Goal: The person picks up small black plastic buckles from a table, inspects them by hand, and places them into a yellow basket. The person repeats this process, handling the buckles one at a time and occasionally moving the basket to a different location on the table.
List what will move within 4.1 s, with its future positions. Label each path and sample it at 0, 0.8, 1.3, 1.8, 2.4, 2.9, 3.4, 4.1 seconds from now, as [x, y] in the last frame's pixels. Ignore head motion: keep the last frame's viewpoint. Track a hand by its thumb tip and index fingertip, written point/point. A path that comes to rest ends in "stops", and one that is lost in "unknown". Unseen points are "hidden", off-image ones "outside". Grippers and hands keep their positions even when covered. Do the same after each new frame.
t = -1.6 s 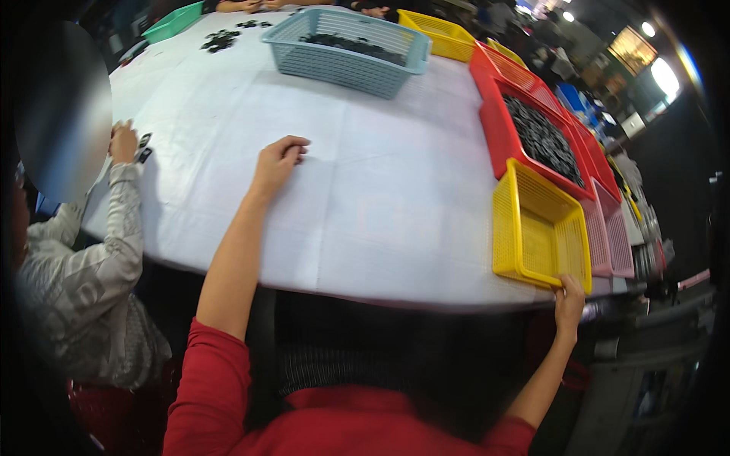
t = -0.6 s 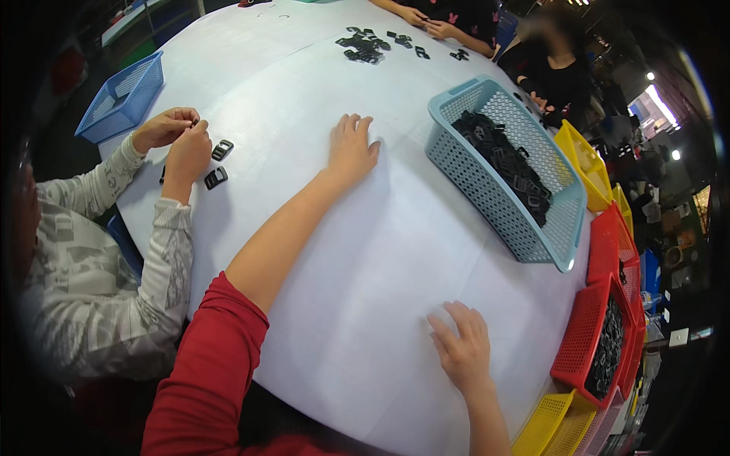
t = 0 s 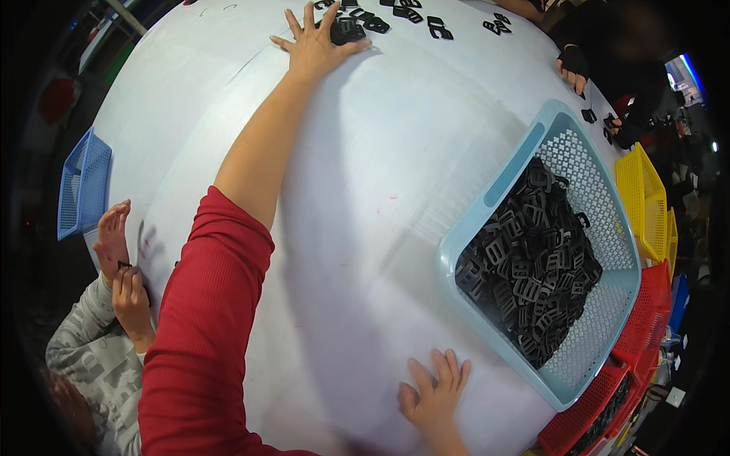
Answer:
bunch of black buckles: [348, 27] [361, 135] [410, 417] outside stops
left hand: [363, 45]/[334, 8] [370, 149]/[381, 135] [412, 399]/[431, 397] outside outside outside outside outside
right hand: [402, 384]/[408, 363] [404, 375]/[412, 355] [437, 412]/[450, 399] outside outside outside outside outside

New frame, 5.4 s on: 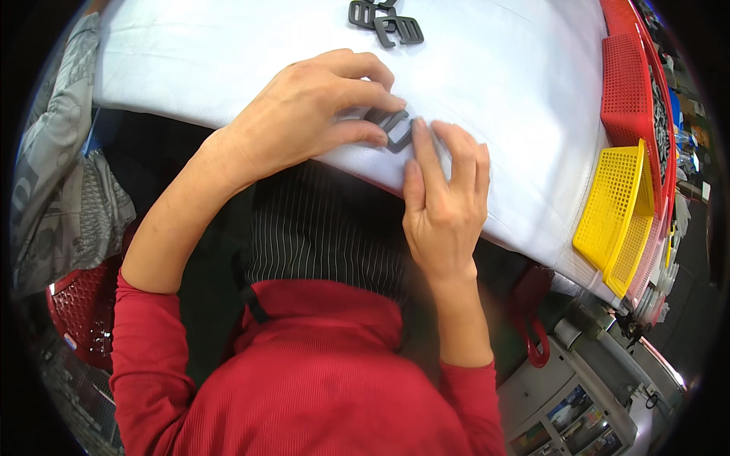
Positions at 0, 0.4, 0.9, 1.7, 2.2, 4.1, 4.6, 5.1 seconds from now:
black plastic buckle: [391, 127] [400, 122] [393, 139] [390, 145] [395, 145] hidden hidden hidden
black plastic buckle: hidden hidden hidden hidden hidden outside [454, 118] [460, 157]
left hand: [370, 135]/[395, 103] [392, 109]/[368, 105] [386, 119]/[357, 120] [373, 168]/[399, 115] [377, 164]/[396, 115] [377, 59]/[385, 60] [439, 142]/[454, 92] [447, 176]/[467, 135]
right hand: [409, 165]/[418, 130] [433, 179]/[456, 142] [388, 180]/[410, 141] [404, 177]/[414, 130] [408, 193]/[417, 137] outside [580, 232]/[555, 192] [556, 358]/[595, 353]

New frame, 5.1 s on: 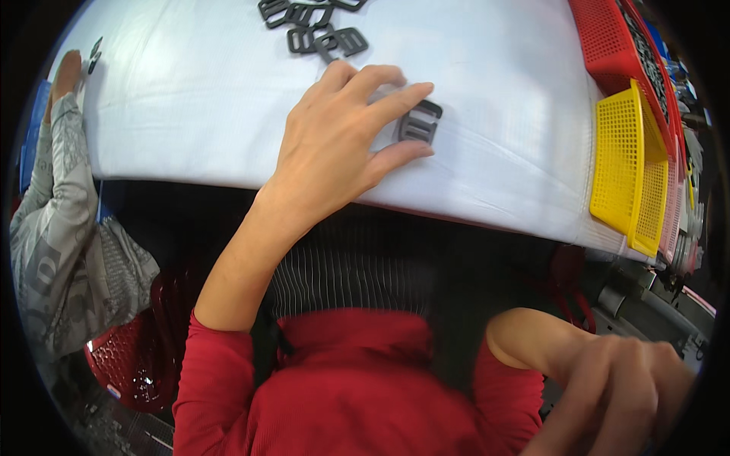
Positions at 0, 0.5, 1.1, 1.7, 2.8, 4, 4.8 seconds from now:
black plastic buckle: [420, 123] [421, 132] [420, 128] [416, 125] [404, 117] [404, 114] [400, 111]
left hand: [414, 149]/[420, 98] [411, 155]/[418, 106] [409, 151]/[418, 104] [407, 144]/[415, 102] [393, 138]/[401, 96] [394, 135]/[402, 91] [387, 133]/[401, 88]
right hand: [562, 352]/[600, 369] [454, 171]/[440, 121] [451, 159]/[443, 110] [447, 163]/[441, 114] [417, 175]/[423, 127] [429, 161]/[428, 120] [410, 123]/[425, 114]

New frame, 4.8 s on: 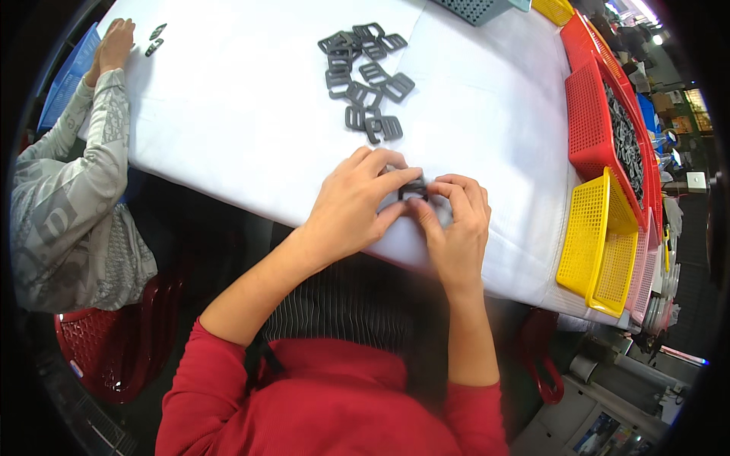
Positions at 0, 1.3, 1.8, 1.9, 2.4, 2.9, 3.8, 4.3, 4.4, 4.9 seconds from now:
black plastic buckle: [384, 129] [400, 186] [404, 191] [406, 191] [406, 189] [406, 187] [409, 187] [415, 197] [417, 200] [416, 204]
left hand: [400, 205]/[417, 172] [401, 205]/[411, 171] [394, 208]/[405, 178] [393, 209]/[405, 178] [393, 207]/[410, 177] [393, 204]/[412, 177] [396, 198]/[409, 172] [406, 174]/[398, 157] [408, 185]/[409, 152] [405, 218]/[417, 181]
right hand: [418, 200]/[431, 194] outside [410, 234]/[430, 196] [405, 233]/[427, 195] [393, 229]/[420, 191] [399, 220]/[422, 183] [400, 239]/[421, 209] [441, 234]/[453, 202] [446, 233]/[455, 197] [436, 237]/[432, 197]

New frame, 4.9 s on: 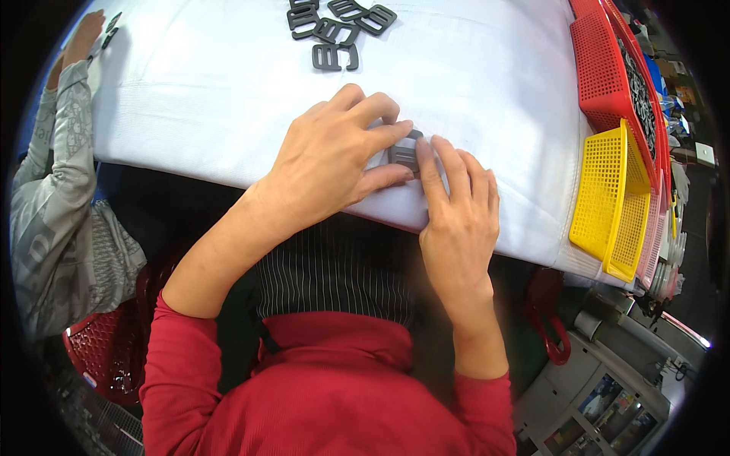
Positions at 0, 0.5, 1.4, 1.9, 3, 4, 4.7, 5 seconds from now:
black plastic buckle: [405, 153] [405, 149] [403, 123] [405, 126] hidden hidden hidden hidden
black plastic buckle: [334, 57] [334, 57] [334, 57] [334, 57] [384, 101] [382, 133] [389, 130] [388, 137]
left hand: [393, 170]/[404, 126] [393, 165]/[404, 125] [396, 109]/[386, 107] [395, 100]/[385, 103] [364, 86]/[372, 80] [372, 152]/[381, 118] stops
right hand: [432, 190]/[424, 144] [438, 182]/[423, 134] [415, 94]/[406, 109] [410, 85]/[399, 97] [425, 130]/[421, 102] [381, 180]/[400, 131] [388, 161]/[404, 118] [397, 166]/[408, 126]

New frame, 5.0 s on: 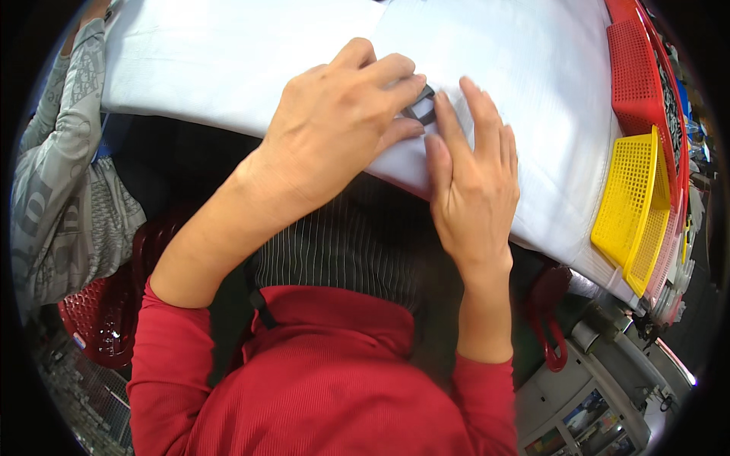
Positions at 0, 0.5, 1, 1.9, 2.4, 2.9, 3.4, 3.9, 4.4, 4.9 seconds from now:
black plastic buckle: [420, 106] [452, 92] [448, 85] [453, 70] hidden hidden hidden hidden hidden hidden
black plastic buckle: outside outside outside outside outside outside [460, 20] [501, 73] [497, 60] [492, 59]
left hand: [401, 120]/[416, 82] [439, 102]/[427, 85] [446, 67]/[437, 99] [433, 55]/[431, 87] [431, 63]/[438, 65] outside outside [483, 53]/[486, 43] [476, 78]/[491, 54] [469, 77]/[489, 54]
right hand: [426, 139]/[442, 98] [491, 150]/[489, 134] [470, 64]/[447, 73] [457, 65]/[448, 71] unknown

